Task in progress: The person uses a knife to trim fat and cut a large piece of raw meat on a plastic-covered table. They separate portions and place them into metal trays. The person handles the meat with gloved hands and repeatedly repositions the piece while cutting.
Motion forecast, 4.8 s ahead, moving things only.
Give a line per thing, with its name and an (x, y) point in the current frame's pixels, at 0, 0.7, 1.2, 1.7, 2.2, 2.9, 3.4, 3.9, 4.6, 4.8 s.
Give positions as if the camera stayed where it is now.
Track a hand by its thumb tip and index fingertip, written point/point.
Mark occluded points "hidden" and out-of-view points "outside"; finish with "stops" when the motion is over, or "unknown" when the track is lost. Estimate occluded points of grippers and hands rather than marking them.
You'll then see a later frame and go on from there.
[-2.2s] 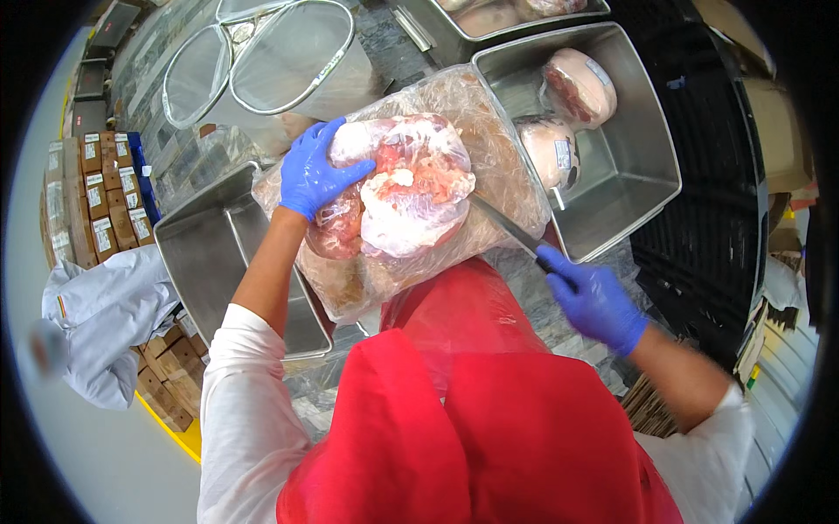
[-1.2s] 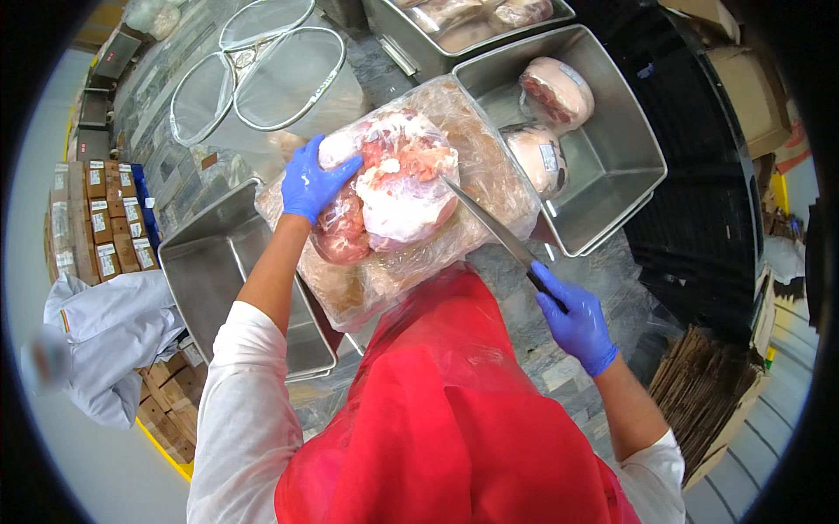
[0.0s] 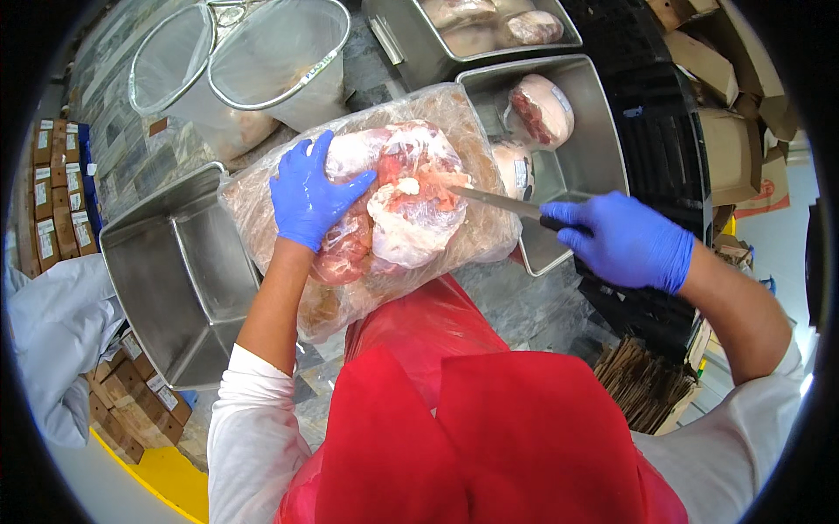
long black-handled knife: (520, 208) (477, 246) (455, 239) (463, 232) (505, 222) (481, 180) (538, 151) (538, 151) (538, 151) (502, 174)
large piece of raw meat: (391, 199) (381, 198) (379, 194) (370, 202) stops
left hand: (370, 176)/(325, 135) (359, 174)/(309, 141) (355, 171)/(316, 135) (426, 156)/(421, 161) (434, 117)/(431, 122) (259, 49)/(261, 33) (378, 160)/(348, 121) (379, 158)/(345, 131) (376, 209)/(361, 179) (397, 226)/(386, 193)
right hand: (567, 234)/(553, 217) (471, 289)/(479, 260) (435, 270)/(445, 247) (446, 271)/(455, 248) (482, 269)/(496, 243) (476, 241)/(482, 213) (440, 197)/(446, 151) (438, 221)/(443, 206) (440, 172)/(439, 172) (476, 198)/(484, 197)

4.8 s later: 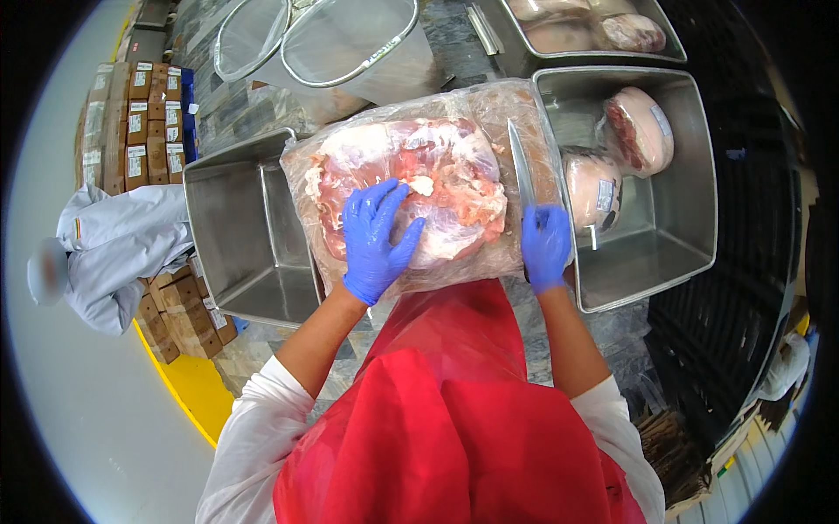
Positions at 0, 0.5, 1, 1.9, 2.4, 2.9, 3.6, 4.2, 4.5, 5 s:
long black-handled knife: (526, 189) (572, 240) (556, 273) (549, 283) (520, 293) (519, 297) (521, 296) (542, 281) (511, 273) (554, 304)
left hand: (417, 221)/(405, 187) (346, 175)/(308, 170) (365, 154)/(324, 132) (365, 148)/(323, 124) (366, 151)/(321, 130) (363, 149)/(319, 129) (367, 149)/(319, 131) (366, 148)/(322, 130) (363, 150)/(317, 133) (368, 152)/(327, 130)
right hand: (526, 211)/(537, 211) (571, 273)/(583, 262) (591, 317)/(604, 288) (574, 290)/(576, 290) (529, 312)/(543, 304) (525, 310)/(531, 302) (528, 305)/(543, 302) (554, 287)/(570, 273) (513, 291)/(527, 283) (577, 317)/(591, 309)

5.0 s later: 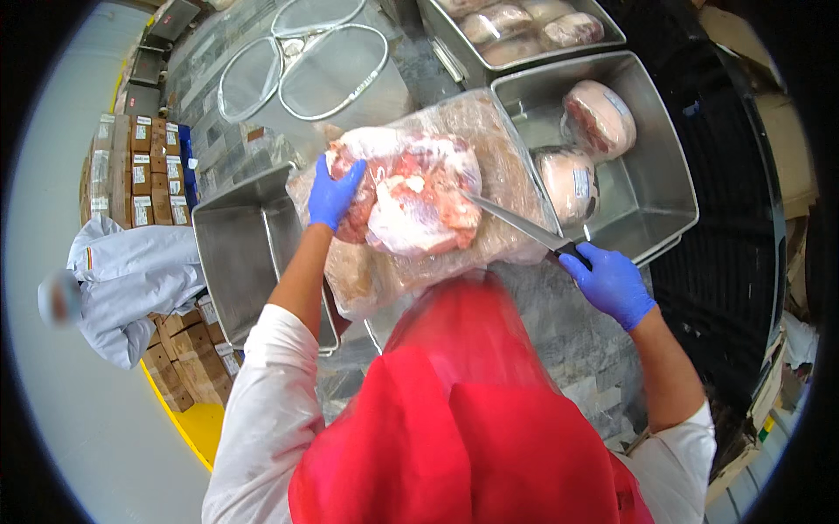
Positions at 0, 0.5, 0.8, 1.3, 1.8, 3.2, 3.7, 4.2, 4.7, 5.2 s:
long black-handled knife: (534, 232) (511, 232) (505, 225) (542, 242) (538, 257) (479, 169) stops
left hand: (363, 166)/(325, 156) (363, 171)/(320, 171) (370, 169)/(342, 152) (460, 185)/(449, 185) (460, 192)/(454, 195) (428, 176)/(416, 128) (444, 189)/(432, 138) (444, 187)/(431, 137) (445, 185)/(425, 137) (440, 187)/(421, 138)
right hand: (567, 264)/(580, 260) (535, 269)/(549, 270) (511, 271)/(508, 274) (544, 290)/(541, 297) (535, 298)/(536, 303) (461, 202)/(469, 196) (472, 204)/(475, 208) (471, 198)/(478, 201) (467, 205)/(465, 198) (457, 210)/(451, 197)

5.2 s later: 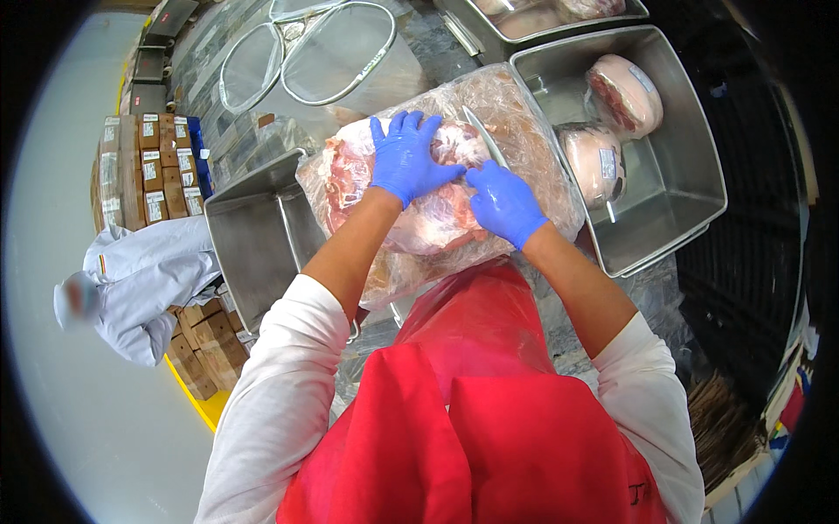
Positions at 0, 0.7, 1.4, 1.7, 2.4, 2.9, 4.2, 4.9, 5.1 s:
long black-handled knife: (493, 149) (493, 149) (493, 149) (493, 149) (502, 176) (555, 218) (530, 255) (503, 249) (517, 266)
left hand: (460, 171)/(437, 118) (459, 170)/(434, 118) (422, 209)/(406, 165) (425, 209)/(410, 165) (427, 206)/(409, 163) (373, 130)/(335, 123) (389, 129)/(356, 113) (385, 134)/(348, 119) (387, 131)/(350, 117)
right hand: (479, 196)/(472, 181) (493, 207)/(490, 197) (478, 200)/(484, 201) (473, 201)/(478, 204) (513, 207)/(523, 204) (570, 261)/(581, 251) (607, 300)/(598, 269) (562, 303)/(563, 271) (553, 320)/(558, 291)

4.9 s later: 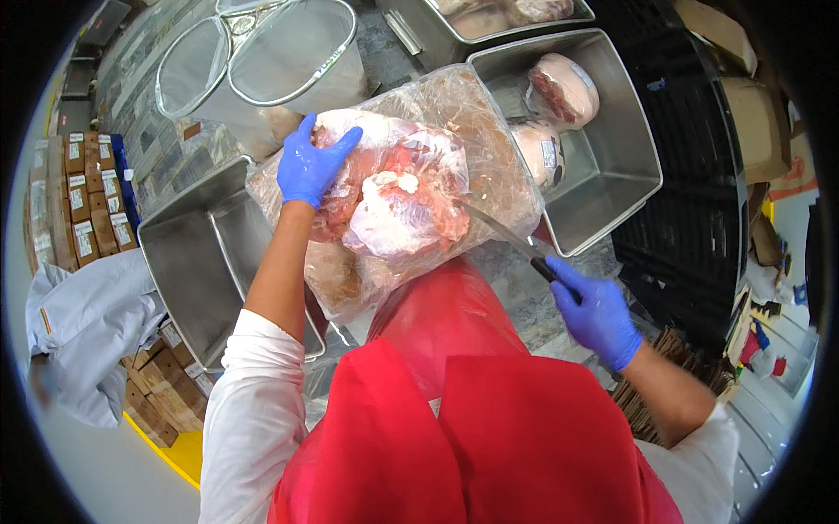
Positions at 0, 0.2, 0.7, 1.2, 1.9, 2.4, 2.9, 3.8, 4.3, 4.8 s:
long black-handled knife: (520, 246) (512, 257) (483, 253) (521, 256) (475, 229) (497, 267) (509, 269) (533, 208) (493, 239) (506, 259)
large piece of raw meat: (391, 185) (391, 182) (379, 180) (382, 175) (370, 176) (395, 190) (395, 190) (373, 190) (374, 191) (378, 178)
left hand: (358, 134)/(310, 119) (358, 131)/(310, 116) (349, 124)/(299, 113) (346, 120)/(300, 111) (332, 136)/(292, 123) (445, 188)/(451, 173) (473, 138)/(464, 139) (326, 160)/(280, 147) (314, 162)/(285, 158) (325, 136)/(300, 135)
right hand: (555, 288)/(551, 259) (535, 304)/(538, 277) (497, 299)/(505, 277) (547, 289)/(542, 265) (480, 274)/(495, 252) (506, 314)/(519, 291) (522, 318)/(534, 294) (578, 229)/(564, 212) (515, 277)/(520, 248) (545, 295)/(537, 272)

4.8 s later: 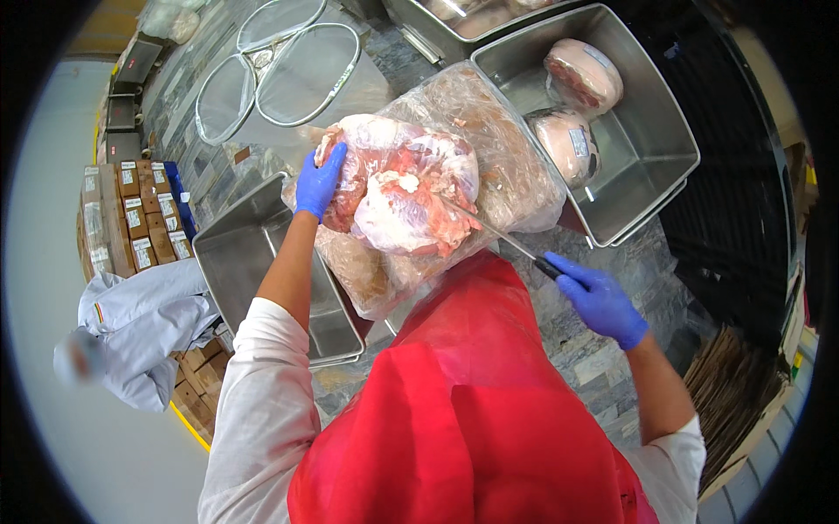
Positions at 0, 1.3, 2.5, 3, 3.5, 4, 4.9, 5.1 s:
long black-handled knife: (515, 245) (522, 216) (484, 222) (479, 224) (497, 188) (510, 197) (498, 206) (514, 211)
large piece of raw meat: (400, 182) (406, 182) (401, 181) (399, 174) (404, 180) (406, 179) (392, 180) (370, 211)
left hand: (342, 149)/(324, 151) (346, 153)/(325, 158) (350, 162)/(320, 177) (342, 162)/(315, 178) (347, 158)/(332, 156) (350, 155)/(329, 157) (349, 178)/(302, 168) (471, 201)/(431, 136)
right hand: (559, 281)/(551, 257) (567, 251)/(555, 224) (512, 276)/(513, 245) (501, 275)/(507, 242) (547, 207)/(532, 191) (550, 219)/(546, 197) (524, 243)/(529, 224) (534, 239)/(539, 223)

